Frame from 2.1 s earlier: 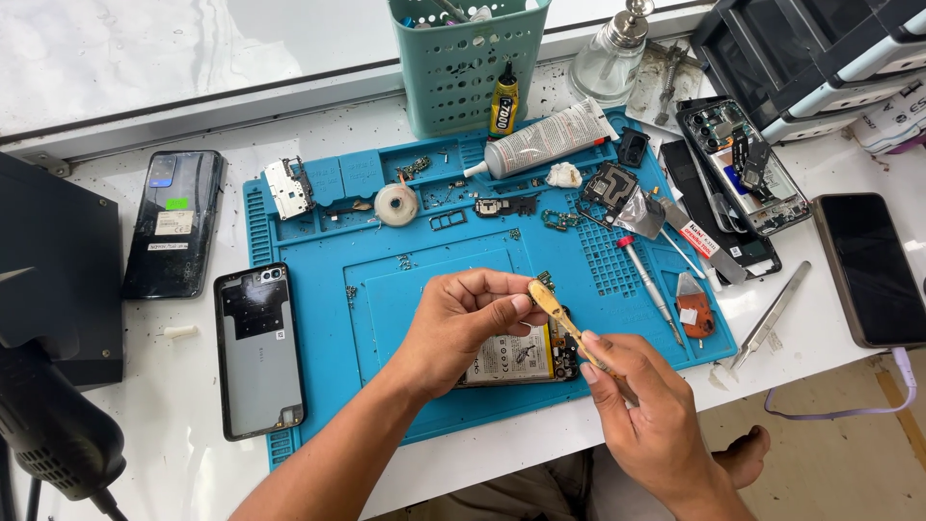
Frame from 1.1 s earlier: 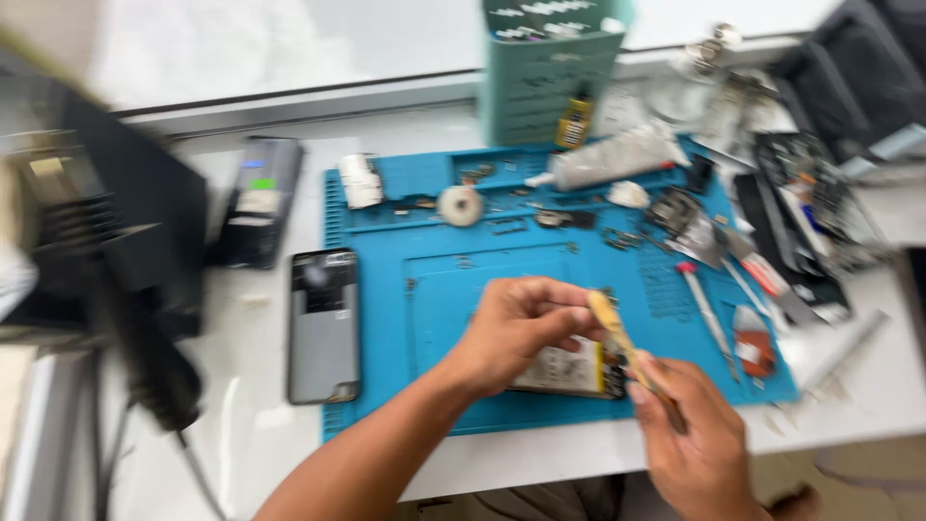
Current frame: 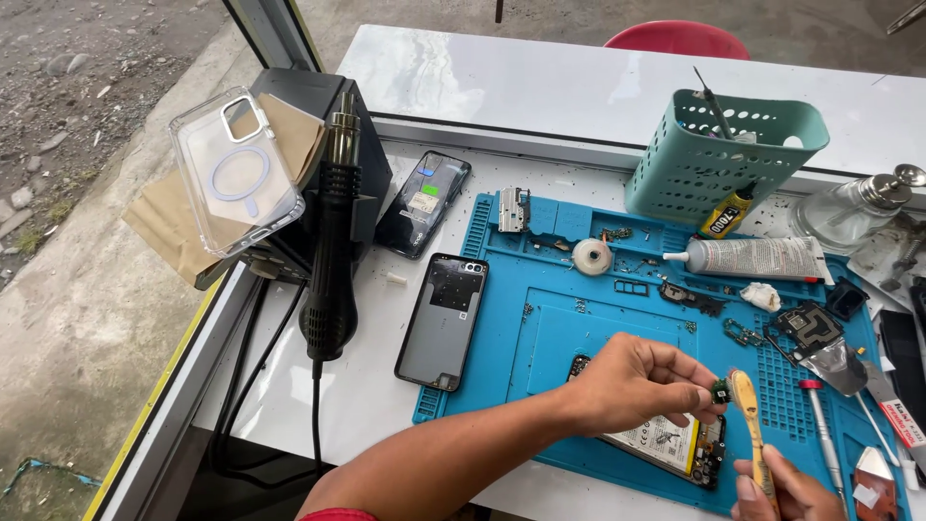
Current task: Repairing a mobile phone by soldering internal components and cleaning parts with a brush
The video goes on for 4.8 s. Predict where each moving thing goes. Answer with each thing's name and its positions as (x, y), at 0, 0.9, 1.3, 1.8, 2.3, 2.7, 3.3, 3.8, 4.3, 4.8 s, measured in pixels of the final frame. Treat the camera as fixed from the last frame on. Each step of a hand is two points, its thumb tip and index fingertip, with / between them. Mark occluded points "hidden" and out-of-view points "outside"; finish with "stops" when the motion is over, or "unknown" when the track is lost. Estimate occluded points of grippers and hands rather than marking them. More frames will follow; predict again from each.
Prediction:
yellow toothbrush: (755, 434) (734, 452) (733, 445) (745, 458) (752, 449) (758, 451) (741, 448) (787, 461) (781, 465) (799, 481)
small green circuit board: (721, 391) (715, 393) (708, 393) (701, 392) (685, 391) (691, 390) (702, 390) (712, 389) (716, 389) (733, 415)
left hand: (708, 396)/(714, 389) (711, 397)/(722, 393) (715, 397)/(725, 396) (688, 398)/(698, 398) (667, 395)/(686, 396) (687, 408)/(703, 413) (702, 396)/(719, 399) (702, 389)/(714, 395) (705, 390)/(718, 398) (719, 414)/(736, 417)
right hand: (743, 480)/(763, 441) (727, 493)/(747, 457) (730, 493)/(747, 453) (748, 500)/(751, 458) (759, 501)/(760, 459) (764, 502)/(770, 456) (747, 502)/(751, 460) (775, 506)/(791, 467) (772, 515)/(789, 477) (762, 507)/(770, 466)

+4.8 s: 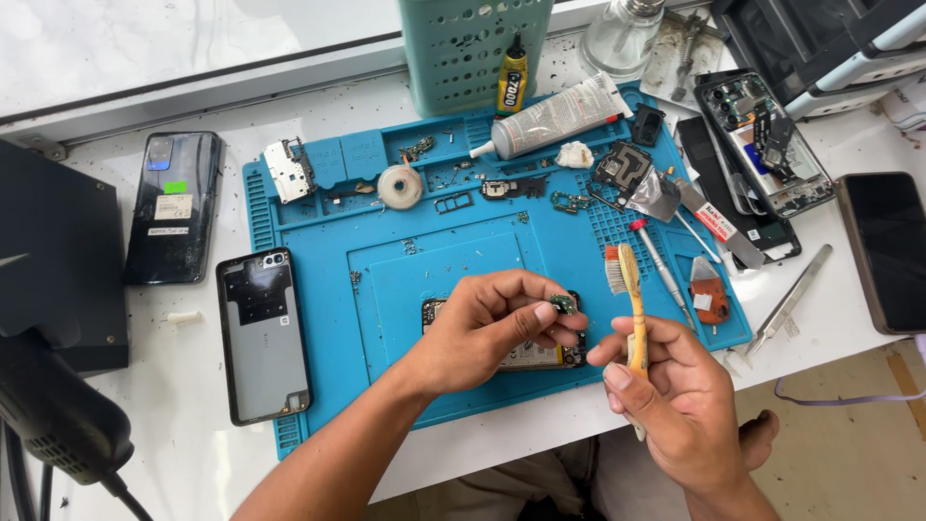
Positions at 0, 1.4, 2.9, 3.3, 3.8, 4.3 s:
yellow toothbrush: (638, 333) (719, 325) (723, 276) (735, 293) stops
small green circuit board: (563, 304) (524, 319) (553, 288) (526, 265) (580, 496) (560, 505)
opened phone with exposed battery: (503, 342) (503, 342) (503, 342) (503, 342) (492, 327) (440, 323)
left hand: (549, 311)/(568, 303) (511, 317)/(523, 334) (545, 301)/(563, 286) (517, 283)/(536, 264) (557, 480)/(592, 488) (540, 501)/(573, 505)
right hand: (616, 372)/(616, 326) (687, 348)/(688, 315) (726, 304)/(727, 278) (554, 382)/(576, 294) (528, 362)/(534, 322) (470, 353)/(480, 311)

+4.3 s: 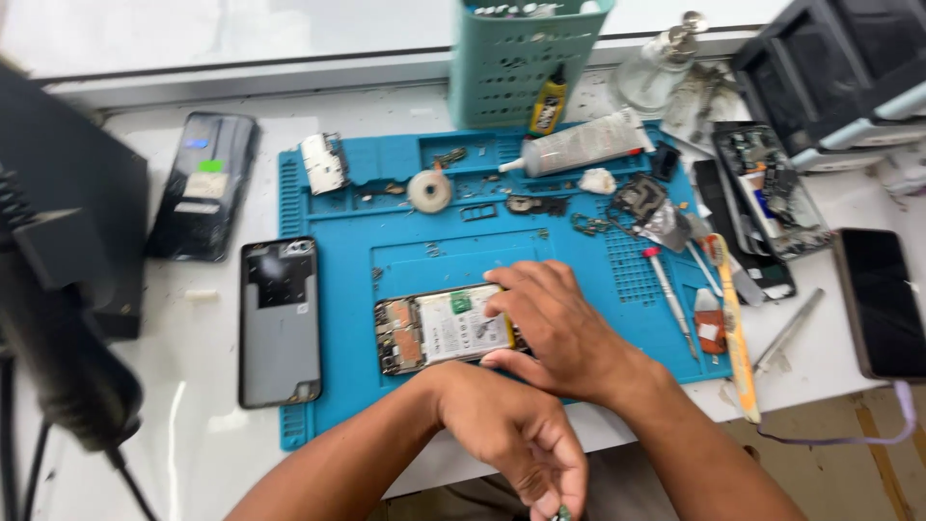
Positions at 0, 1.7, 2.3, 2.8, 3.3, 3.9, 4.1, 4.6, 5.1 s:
small green circuit board: (561, 514) (612, 346) (602, 329) (595, 326) (590, 339) stops
green-handled soldering iron: hidden hidden hidden outside (747, 388) (686, 359) (678, 363) (685, 364) (674, 366)
left hand: (544, 507)/(574, 515) (601, 351)/(592, 357) (589, 336)/(576, 347) (594, 335)/(575, 348) (572, 332)/(596, 334) (568, 344)/(572, 319) (573, 362)/(573, 341) (567, 344)/(564, 323) (481, 30)/outside

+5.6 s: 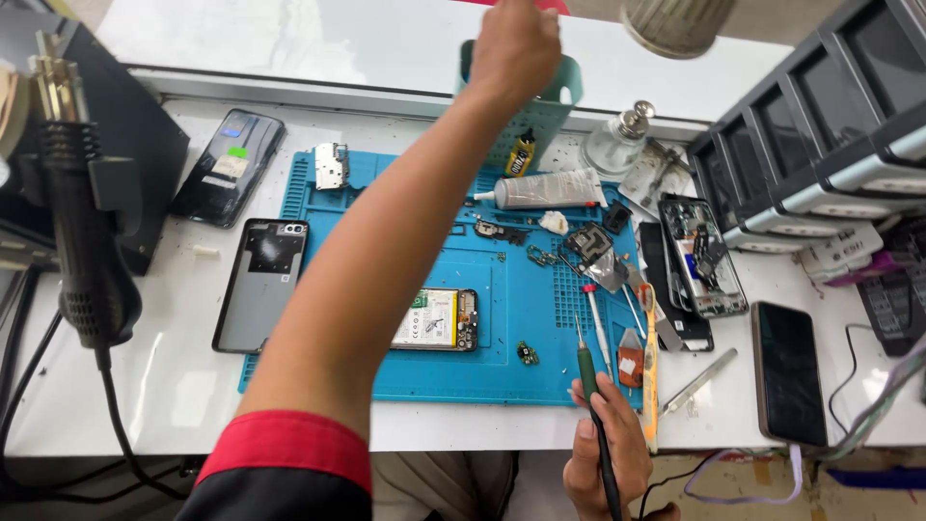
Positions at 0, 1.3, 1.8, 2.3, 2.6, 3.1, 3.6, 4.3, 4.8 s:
green-handled soldering iron: (589, 379) (607, 379) (611, 382) (612, 382) (609, 380) stops
flux syringe with metal rod plunger: hidden (465, 116) (528, 254) (539, 264) (536, 271) (528, 271) (524, 270) (528, 270) (533, 267)
left hand: (549, 12)/(542, 27) (445, 37)/(493, 40) (526, 203)/(568, 210) (515, 234)/(546, 246) (514, 241)/(535, 265) (505, 243)/(526, 271) (513, 244)/(527, 276) (517, 248)/(533, 279) (513, 238)/(530, 249)
right hand: (586, 424)/(595, 398) (608, 425)/(613, 401) stops

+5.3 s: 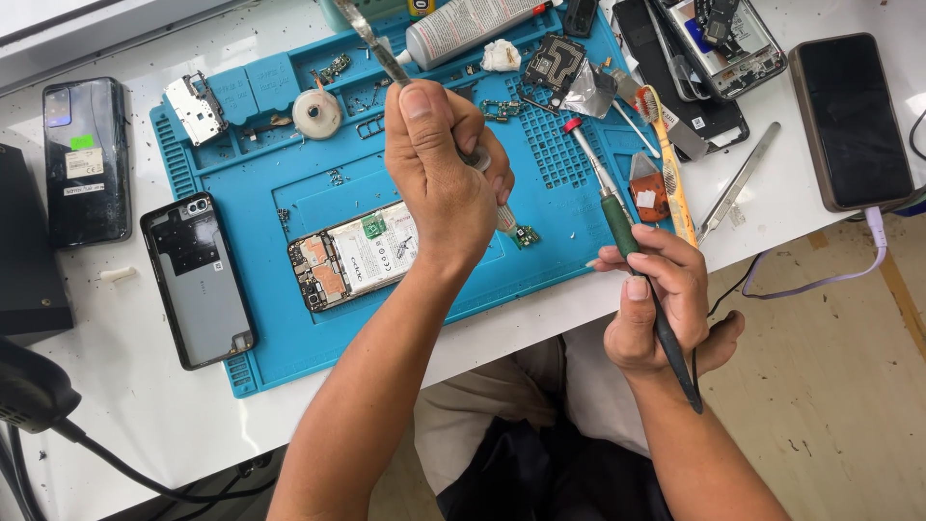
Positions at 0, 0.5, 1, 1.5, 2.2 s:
flux syringe with metal rod plunger: (453, 133) (456, 135) (466, 138) (472, 141) (365, 83)
left hand: (415, 96)/(457, 130) (417, 98)/(458, 136) (437, 104)/(474, 139) (449, 114)/(488, 140) (372, 68)/(359, 60)

